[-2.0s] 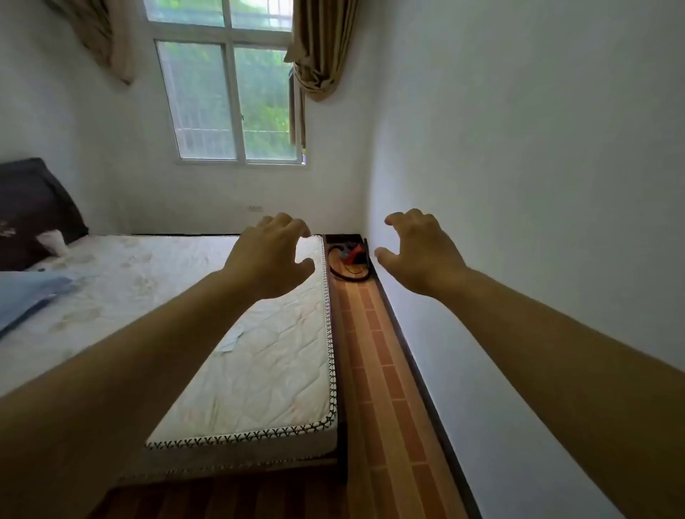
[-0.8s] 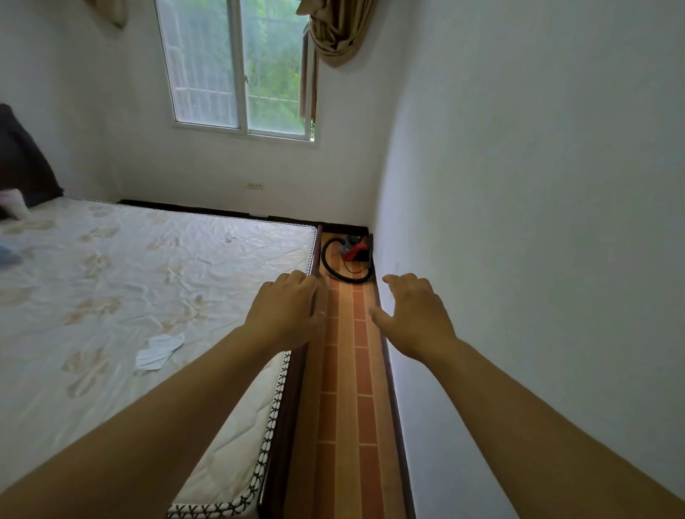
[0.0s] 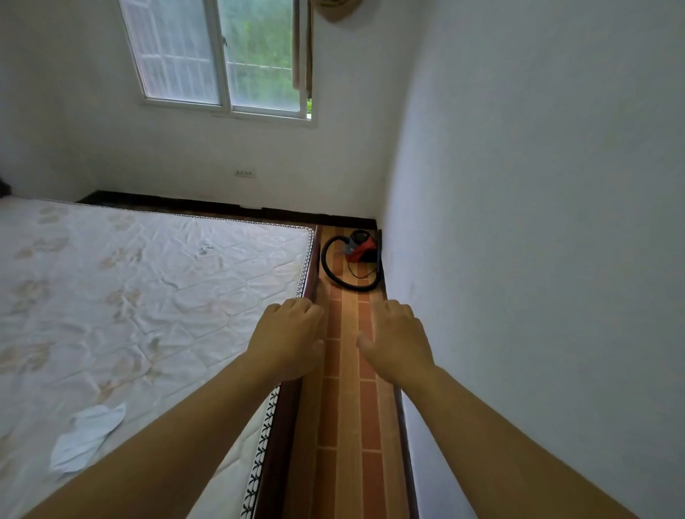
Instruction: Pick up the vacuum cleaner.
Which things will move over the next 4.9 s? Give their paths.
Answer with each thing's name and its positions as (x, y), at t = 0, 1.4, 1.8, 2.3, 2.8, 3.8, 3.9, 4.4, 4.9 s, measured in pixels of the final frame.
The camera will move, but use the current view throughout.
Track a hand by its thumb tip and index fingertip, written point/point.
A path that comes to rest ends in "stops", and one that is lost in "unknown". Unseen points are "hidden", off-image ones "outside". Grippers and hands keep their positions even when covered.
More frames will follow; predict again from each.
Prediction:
left hand: (323, 336)/(321, 315) (341, 197)/(339, 194) (349, 180)/(347, 175) (349, 174)/(347, 172) (346, 167)/(344, 167) (333, 157)/(331, 155) (333, 157)/(331, 154) (335, 147)/(333, 146) (333, 138)/(331, 135)
right hand: (353, 328)/(366, 303) (368, 200)/(373, 196) (371, 182)/(373, 179) (368, 171)/(371, 169) (367, 165)/(369, 164) (348, 152)/(350, 152) (348, 152)/(349, 151) (347, 144)/(347, 144) (345, 137)/(346, 137)

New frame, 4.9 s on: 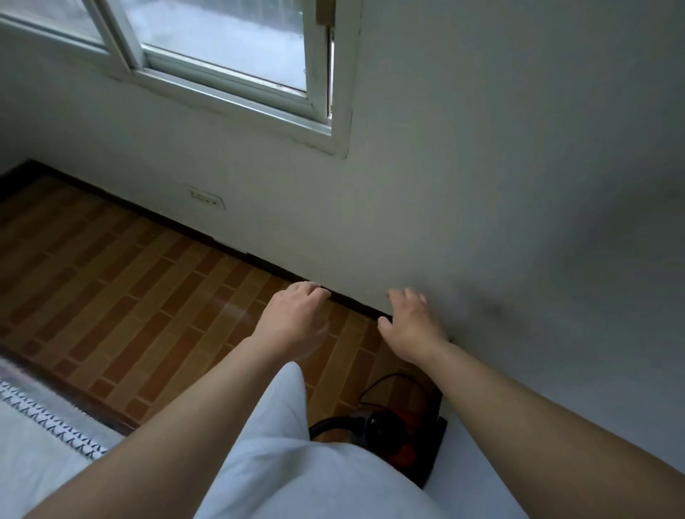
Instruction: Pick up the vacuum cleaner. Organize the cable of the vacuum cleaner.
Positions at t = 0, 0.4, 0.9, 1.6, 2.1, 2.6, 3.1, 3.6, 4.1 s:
left hand: (325, 318)/(329, 285) (316, 273)/(323, 246) (279, 208)/(295, 192) (334, 253)/(358, 243) (357, 294)/(385, 293) (319, 326)/(348, 333) (313, 380)/(343, 389) (354, 381)/(377, 389) (366, 387)/(382, 395)
right hand: (382, 312)/(390, 296) (356, 267)/(366, 257) (315, 213)/(331, 208) (371, 283)/(391, 283) (375, 362)/(383, 370) (310, 408)/(326, 431) (303, 479)/(324, 508) (352, 432)/(364, 451) (375, 426)/(376, 436)

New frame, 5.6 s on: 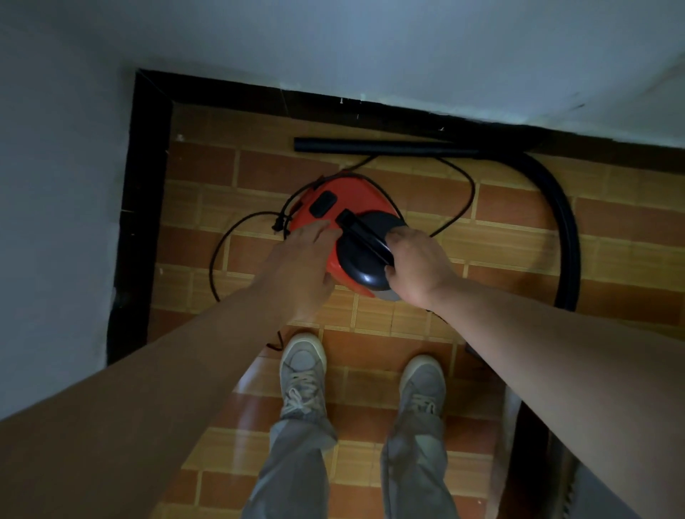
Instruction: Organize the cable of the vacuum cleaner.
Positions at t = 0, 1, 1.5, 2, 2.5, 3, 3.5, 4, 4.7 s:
red and black vacuum cleaner: (351, 235) (371, 250) (378, 257) (396, 281) (393, 284) (376, 280) stops
black power cord: (262, 216) (262, 216) (262, 216) (262, 216) (338, 233) (320, 226) (264, 205) (251, 242) (252, 253)
left hand: (327, 272)/(339, 222) (387, 269)/(389, 248) (389, 269)/(388, 262) (401, 267)/(400, 254) (335, 257)/(331, 250) (304, 221)/(304, 221) (231, 220)/(234, 255) (213, 222)/(250, 232) (253, 235)/(266, 252)
right hand: (388, 262)/(390, 249) (405, 288)/(398, 294) (408, 265)/(399, 269) (431, 284)/(427, 289) (468, 266)/(455, 301) (405, 251)/(402, 259) (339, 232)/(358, 202) (287, 245)/(272, 254) (269, 285)/(277, 267)

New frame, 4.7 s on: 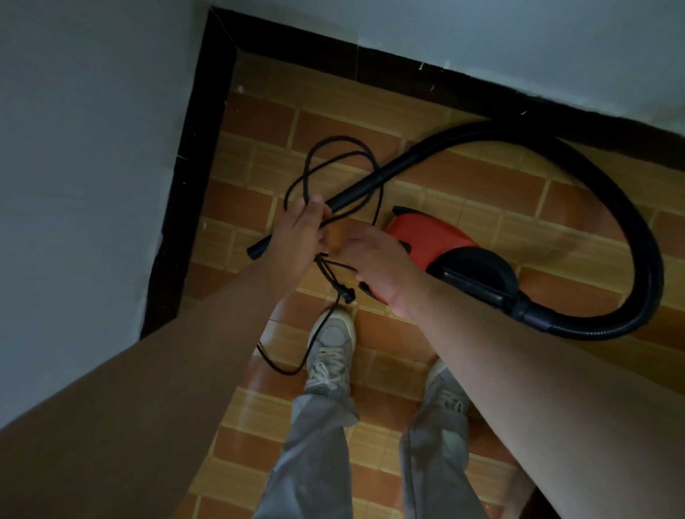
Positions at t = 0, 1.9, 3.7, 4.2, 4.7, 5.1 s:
black power cord: (326, 214) (250, 285) (249, 252) (245, 215) (296, 314) (305, 324)
black vacuum hose and wand: (375, 180) (336, 216) (393, 166) (420, 174) (434, 194) (435, 198)
left hand: (319, 198)/(330, 217) (248, 273)/(251, 284) (242, 242)/(242, 235) (266, 187)/(259, 193) (304, 304)/(290, 300) (321, 319)/(310, 325)
right hand: (330, 252)/(336, 236) (312, 243)/(309, 234) (381, 180)/(384, 158) (410, 189)/(404, 170) (426, 209)/(424, 185) (430, 215)/(421, 194)

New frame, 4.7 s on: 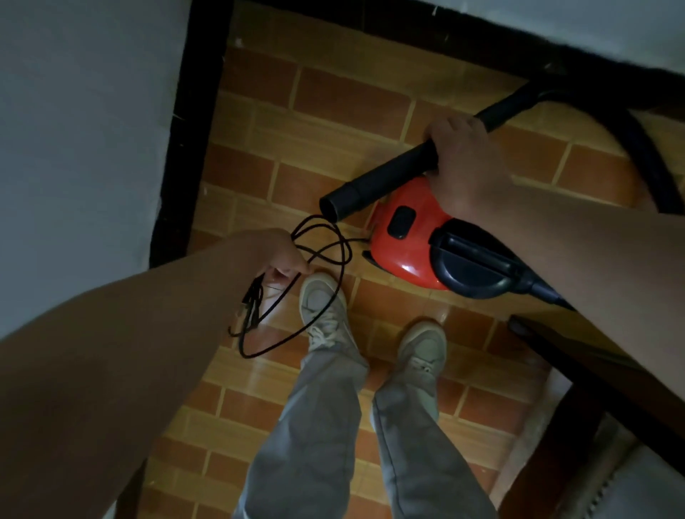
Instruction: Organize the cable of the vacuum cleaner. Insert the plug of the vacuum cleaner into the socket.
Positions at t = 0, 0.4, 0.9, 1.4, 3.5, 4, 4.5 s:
black power cord: (294, 278) (304, 289) (324, 267) (359, 271) (351, 295) (410, 308) (431, 297)
black vacuum hose and wand: (444, 152) (444, 158) (465, 139) (415, 164) (389, 212) (411, 214) (431, 215)
left hand: (304, 270)/(290, 265) (322, 286)/(311, 292) (368, 251)/(345, 228) (339, 176)/(376, 212) (416, 159)/(400, 138) unknown
right hand: (435, 168)/(432, 141) (438, 175)/(430, 151) (448, 158)/(451, 120) (401, 185)/(396, 151) (353, 195)/(351, 232) (431, 244)/(429, 253) (431, 278)/(478, 249)

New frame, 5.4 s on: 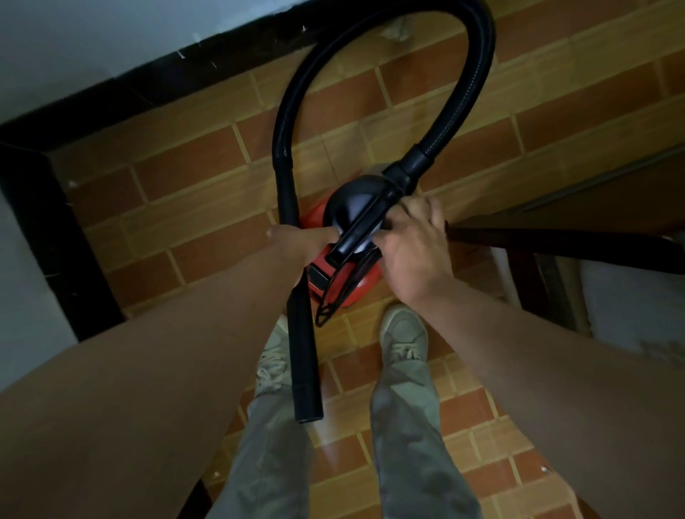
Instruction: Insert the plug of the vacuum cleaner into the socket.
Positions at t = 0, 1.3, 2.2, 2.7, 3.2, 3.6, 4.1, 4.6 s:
red and black vacuum cleaner: (351, 235) (358, 232) (430, 280) hidden hidden hidden hidden hidden
black power cord: (348, 280) (358, 267) hidden hidden hidden hidden hidden hidden
left hand: (348, 234)/(304, 240) (334, 247)/(313, 240) unknown
right hand: (387, 251)/(379, 246) (353, 208)/(358, 217) unknown

